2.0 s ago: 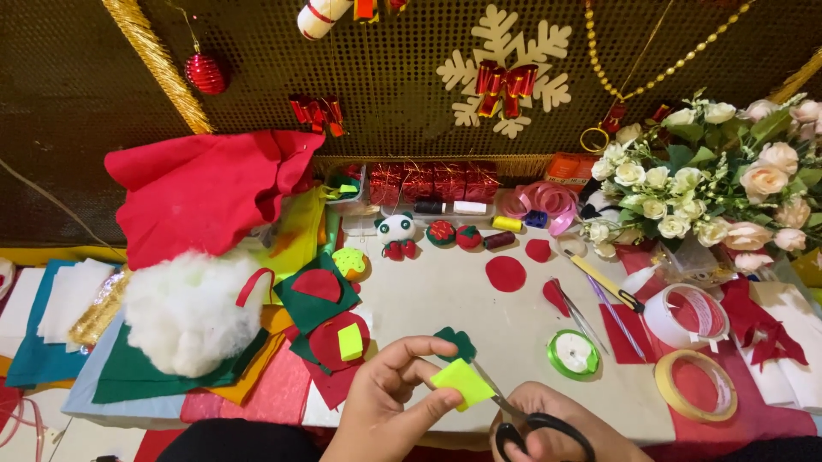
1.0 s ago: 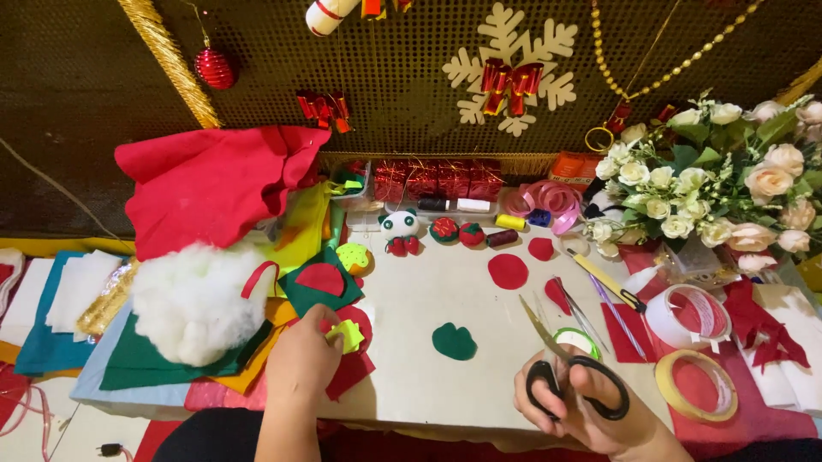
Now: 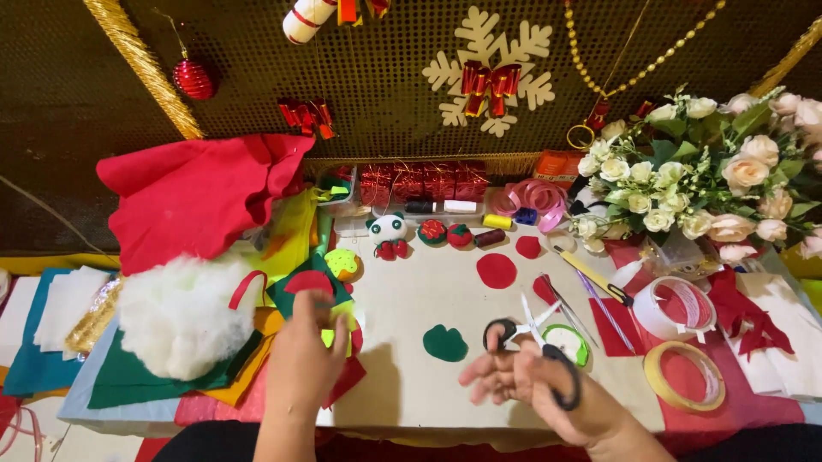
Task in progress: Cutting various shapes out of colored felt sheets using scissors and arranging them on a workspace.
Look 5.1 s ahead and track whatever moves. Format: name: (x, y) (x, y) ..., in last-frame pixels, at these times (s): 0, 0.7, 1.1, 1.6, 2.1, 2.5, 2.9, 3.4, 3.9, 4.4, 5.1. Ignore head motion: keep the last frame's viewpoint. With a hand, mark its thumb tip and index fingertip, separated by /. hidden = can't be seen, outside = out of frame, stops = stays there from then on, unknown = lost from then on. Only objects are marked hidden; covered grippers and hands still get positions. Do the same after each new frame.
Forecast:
black-handled scissors: (536, 338) (553, 372) (559, 401) (561, 387) (561, 377) (560, 376) (570, 372) (567, 383) (576, 392) (528, 428) (528, 424)
neon yellow felt square: (330, 338) (478, 383) (477, 396) (482, 400) (484, 391) (487, 402) (486, 390) (489, 396) (475, 390) (469, 398) (466, 401)
left hand: (343, 322)/(324, 303) (453, 388)/(423, 353) (459, 399)/(429, 349) (479, 417)/(427, 357) (475, 407)/(439, 355) (475, 412)/(457, 380) (476, 408)/(452, 382) (479, 407)/(454, 386) (466, 408)/(474, 396) (471, 422)/(472, 398) (467, 421)/(470, 400)
right hand: (531, 358)/(492, 354) (494, 400)/(533, 348) (503, 420)/(542, 377) (494, 414)/(537, 362) (499, 405)/(541, 359) (505, 407)/(535, 357) (507, 400)/(549, 349) (501, 401)/(547, 356) (534, 442)/(532, 388) outside/(556, 443) outside/(573, 457)

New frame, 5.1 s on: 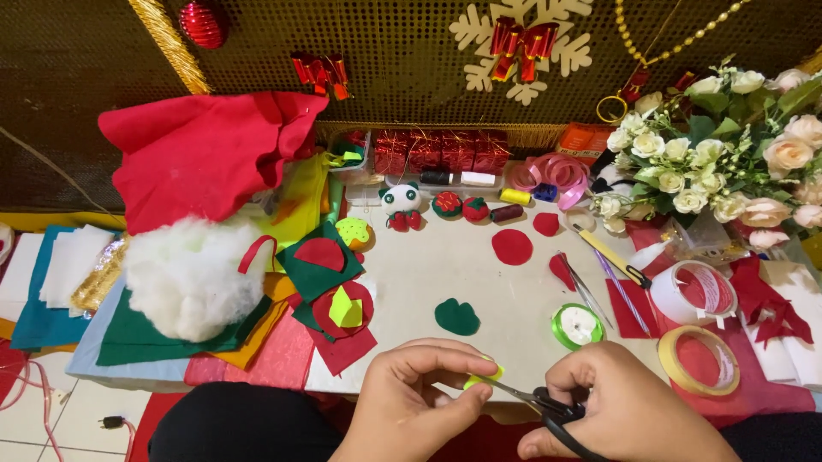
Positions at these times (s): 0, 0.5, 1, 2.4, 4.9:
black-handled scissors: (542, 403) (541, 403) (552, 399) (620, 389) hidden
neon yellow felt square: (484, 377) (493, 379) (471, 353) (503, 387) (461, 371)
left hand: (484, 397)/(489, 376) (493, 405)/(496, 376) (466, 390)/(471, 346) (499, 400)/(432, 322) (453, 374)/(418, 324)
right hand: (530, 453)/(588, 438) (534, 460)/(585, 425) (538, 450)/(586, 423) (529, 396)/(590, 364) unknown

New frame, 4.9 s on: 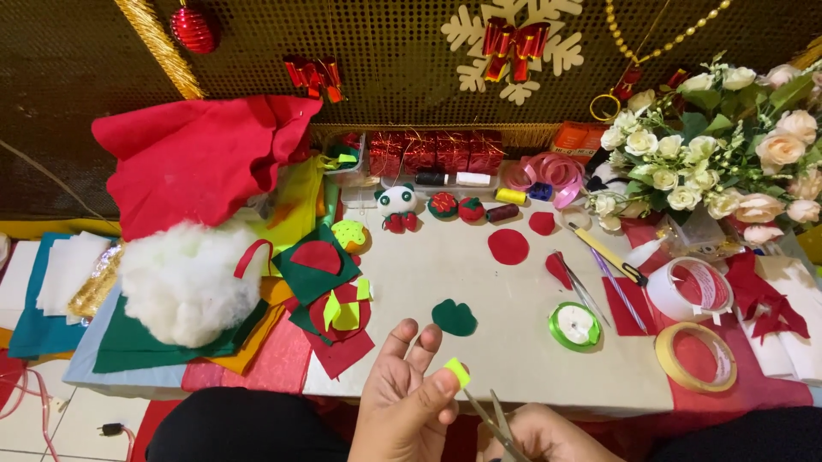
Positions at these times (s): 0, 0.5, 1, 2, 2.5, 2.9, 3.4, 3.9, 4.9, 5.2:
black-handled scissors: hidden (510, 435) (512, 435) (584, 381) (580, 371) (584, 361) (575, 356) (556, 345) (502, 295) (500, 310)
neon yellow felt square: (457, 372) (463, 376) (475, 392) (494, 394) (501, 400) (499, 371) (499, 374) (487, 356) (470, 310) (499, 304)
left hand: (449, 375)/(414, 326) (454, 378)/(416, 326) (463, 393)/(413, 328) (487, 408)/(418, 344) (488, 387)/(451, 321) (491, 384)/(460, 314) (486, 376)/(456, 310) (482, 366)/(451, 307) (421, 349)/(418, 303) (420, 329)/(417, 299)

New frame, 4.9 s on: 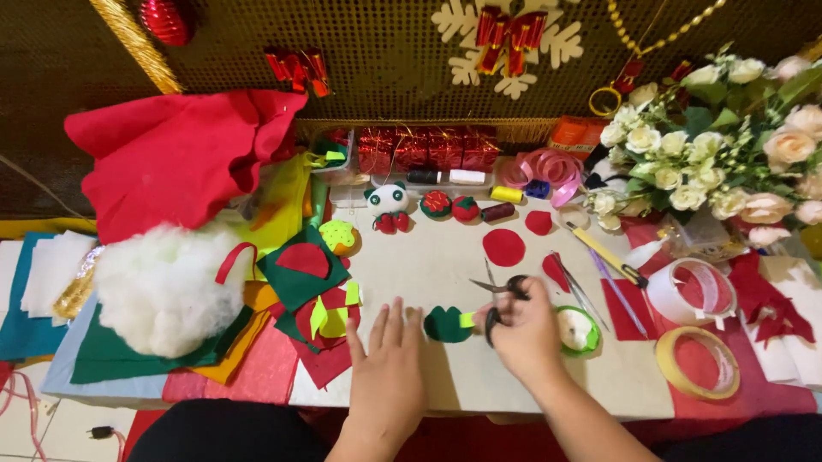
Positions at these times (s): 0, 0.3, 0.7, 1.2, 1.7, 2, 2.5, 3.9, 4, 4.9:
black-handled scissors: (501, 302) (498, 318) (473, 325) (551, 340) (576, 357) (579, 361) (578, 390) outside outside outside
neon yellow felt square: (467, 320) (498, 315) stops
dark green scalloped felt cutout: (446, 325) (446, 325) (448, 322) (462, 350) (482, 385) (485, 395) (462, 398) hidden hidden outside
left hand: (416, 359)/(412, 311) (415, 339)/(411, 306) (406, 333)/(407, 318) (461, 369)/(455, 358) (469, 387)/(473, 380) (467, 389)/(467, 377) (468, 401)/(461, 387) (460, 421)/(466, 449) (460, 426)/(469, 454) outside
right hand: (485, 319)/(507, 290) (495, 340)/(506, 301) (472, 347)/(484, 312) (494, 374)/(536, 323) (503, 385)/(548, 330) (506, 394)/(550, 334) (493, 406)/(543, 358) outside/(613, 456) outside/(610, 456) outside/(612, 457)

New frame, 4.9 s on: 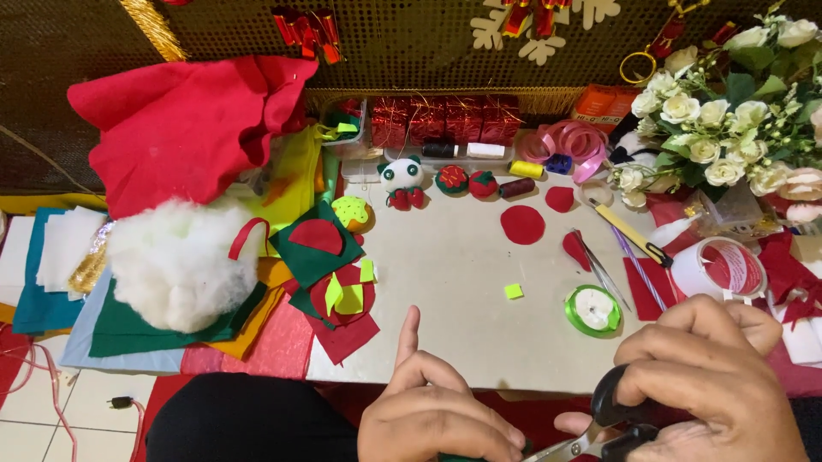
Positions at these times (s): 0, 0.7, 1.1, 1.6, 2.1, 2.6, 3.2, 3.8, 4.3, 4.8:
black-handled scissors: (588, 441) (591, 436) (593, 438) (597, 432) (661, 379) (619, 381) (649, 375) (648, 369) (656, 373) (639, 386)
dark green scalloped felt cutout: (460, 458) (486, 448) (489, 452) (488, 448) (503, 425) (503, 408) (521, 395) (523, 380) (524, 393) (514, 394)
left hand: (497, 443)/(505, 455) (450, 452)/(504, 443) (494, 429)/(508, 448) (499, 434)/(511, 444) (507, 424)/(486, 423) (509, 407)/(501, 375) (491, 396)/(493, 385) (485, 391)/(475, 395) (513, 401)/(501, 404) (499, 388)/(489, 386)
right hand: (570, 454)/(631, 437) (631, 447)/(639, 419) outside/(643, 430) outside/(649, 425) (583, 440)/(604, 356) (531, 422)/(572, 344) (553, 404)/(603, 341) (554, 408)/(605, 336) (550, 389)/(610, 337) (541, 415)/(601, 343)

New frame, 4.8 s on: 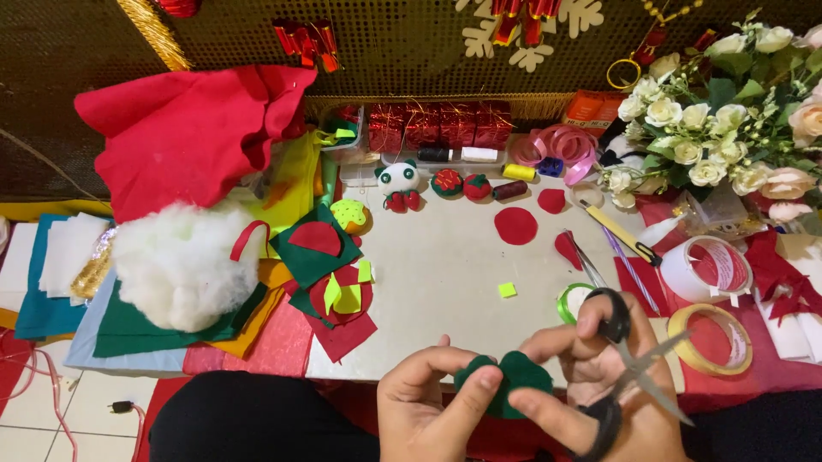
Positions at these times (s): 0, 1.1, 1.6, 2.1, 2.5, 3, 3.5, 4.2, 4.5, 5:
black-handled scissors: (624, 373) (629, 384) (648, 403) (568, 405) (556, 400) (556, 398) (567, 395) (569, 399) (576, 391) (625, 369)
dark green scalloped felt cutout: (506, 384) (498, 391) (494, 387) (464, 400) (459, 402) (458, 403) (460, 396) (464, 401) (459, 399) (494, 379)
left hand: (492, 379)/(483, 377) (489, 381)/(487, 379) (491, 382)/(484, 375) (469, 393)/(459, 387) (470, 395)/(460, 392) (473, 394)/(460, 392) (472, 388)/(460, 389) (480, 395)/(465, 393) (478, 392)/(463, 390) (498, 391)/(487, 336)
right hand: (532, 404)/(588, 333) (527, 403)/(589, 337) (540, 418)/(600, 341) (545, 394)/(593, 392) (544, 398)/(583, 391) (547, 394)/(588, 389) (554, 385)/(596, 383) (563, 399)/(597, 393) (561, 389)/(599, 384) (537, 393)/(591, 340)

